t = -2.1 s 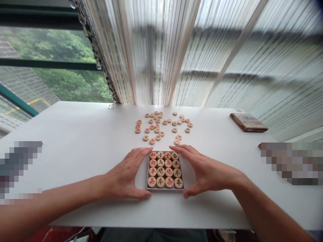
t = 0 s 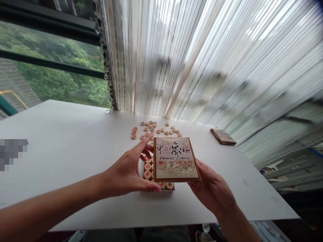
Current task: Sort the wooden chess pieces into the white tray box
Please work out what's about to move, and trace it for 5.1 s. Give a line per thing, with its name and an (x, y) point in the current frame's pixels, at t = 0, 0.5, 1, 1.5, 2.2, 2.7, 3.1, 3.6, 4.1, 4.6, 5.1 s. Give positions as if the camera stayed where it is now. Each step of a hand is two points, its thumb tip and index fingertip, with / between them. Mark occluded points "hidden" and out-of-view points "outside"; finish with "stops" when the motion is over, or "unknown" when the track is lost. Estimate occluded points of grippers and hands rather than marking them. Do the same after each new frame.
printed Chinese chess box lid: (176, 159) (165, 167) (163, 169) (162, 170) (160, 172) (161, 171) stops
left hand: (161, 189)/(156, 134) (153, 190)/(151, 146) (150, 193)/(150, 151) (149, 196)/(150, 151) (146, 198)/(150, 154) (159, 197)/(161, 159) (157, 195)/(161, 159) (156, 194)/(161, 158) (156, 195)/(161, 158) (156, 193)/(161, 162) (156, 197)/(160, 159)
right hand: (194, 160)/(182, 155) (179, 165)/(174, 153) (174, 170)/(170, 158) (172, 172)/(170, 159) (171, 175)/(170, 160) (158, 197)/(158, 157) (158, 196)/(158, 157) (159, 197)/(158, 154) (159, 196)/(157, 154) (161, 196)/(156, 154) (159, 199)/(158, 155)

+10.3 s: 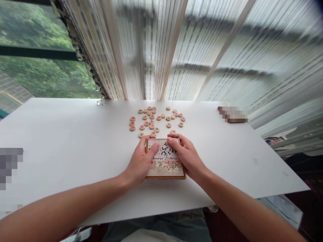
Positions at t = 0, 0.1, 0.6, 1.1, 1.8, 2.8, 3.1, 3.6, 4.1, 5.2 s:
printed Chinese chess box lid: (165, 159) (164, 156) (171, 147) (223, 144) (270, 146) (266, 136) (263, 134) (262, 133) (262, 134) (255, 139)
left hand: (162, 142)/(156, 139) (160, 141)/(154, 139) (170, 140)/(163, 137) (216, 146)/(193, 131) (253, 165)/(245, 138) (236, 137)/(232, 123) (233, 137)/(232, 123) (233, 137)/(233, 124) (234, 137)/(233, 124) (233, 153)/(233, 144)
right hand: (166, 138)/(167, 138) (164, 142)/(166, 137) (171, 140)/(175, 130) (212, 145)/(210, 140) (256, 146)/(249, 141) (247, 145)/(260, 137) (246, 142)/(258, 134) (246, 142)/(258, 133) (246, 142)/(257, 134) (229, 108)/(232, 105)

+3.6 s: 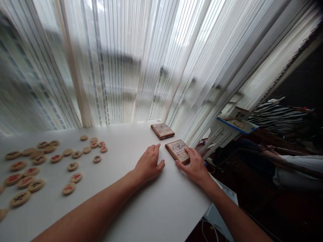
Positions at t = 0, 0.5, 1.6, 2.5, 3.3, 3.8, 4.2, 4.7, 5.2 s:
printed Chinese chess box lid: (163, 130) (163, 130) (162, 132) outside (135, 194) (131, 201) (141, 179) stops
left hand: (163, 160)/(161, 145) (163, 160)/(161, 145) (162, 182)/(162, 170) outside/(22, 229) outside outside outside outside outside
right hand: (177, 160)/(184, 148) (177, 160)/(184, 149) (159, 129)/(162, 125) outside (102, 230)/(143, 173) (106, 228)/(138, 183) outside (14, 215)/(59, 220) (13, 233)/(49, 239)

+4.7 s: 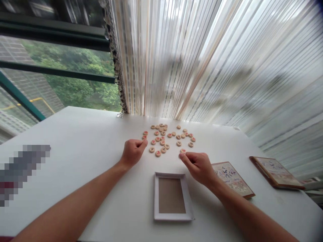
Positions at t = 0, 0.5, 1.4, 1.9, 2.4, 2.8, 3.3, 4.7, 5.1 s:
round wooden chess piece with red character: (170, 135) (170, 135) (170, 135) (170, 135) (170, 135) (170, 135) (170, 135) (170, 134) (171, 128)
left hand: (147, 141)/(138, 153) (149, 141)/(139, 154) (145, 129)/(139, 136) (153, 148)/(143, 152) (151, 146)/(144, 151) (150, 136)/(149, 139) (142, 133)/(143, 129) (156, 126)/(157, 125) (165, 125)/(163, 126)
right hand: (180, 153)/(195, 166) (179, 161)/(192, 172) (194, 144)/(206, 157) (192, 147)/(206, 158) (189, 149)/(200, 159) (187, 148)/(189, 153) (188, 146)/(188, 147) (170, 137)/(167, 135) (169, 131)/(169, 130)

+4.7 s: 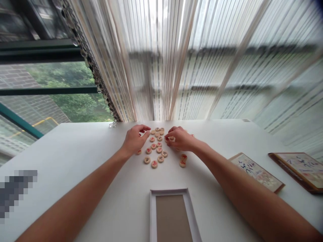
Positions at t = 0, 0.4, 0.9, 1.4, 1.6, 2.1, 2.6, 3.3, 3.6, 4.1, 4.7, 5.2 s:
round wooden chess piece with red character: (168, 138) (165, 134) (160, 173) (157, 176) (156, 176) (157, 178) (156, 177) (153, 178) (154, 178) (157, 180) (156, 184) (157, 181)
left hand: (150, 132)/(151, 131) (156, 131)/(156, 132) (165, 174)/(166, 176) (161, 176)/(165, 172) (161, 177)/(164, 172) (160, 180)/(163, 175) (159, 177)/(162, 172) (159, 179)/(163, 168) (161, 183)/(164, 170) (161, 187)/(164, 176) (162, 188)/(166, 180) (161, 187)/(165, 175)
right hand: (168, 142)/(165, 140) (164, 136)/(163, 136) (158, 180)/(158, 167) (161, 178)/(158, 169) (162, 178)/(160, 170) (160, 183)/(161, 173) (161, 178)/(160, 171) (160, 176)/(158, 171) (159, 179)/(157, 172) (156, 193)/(160, 177) (159, 181)/(161, 185) (156, 194)/(160, 181)

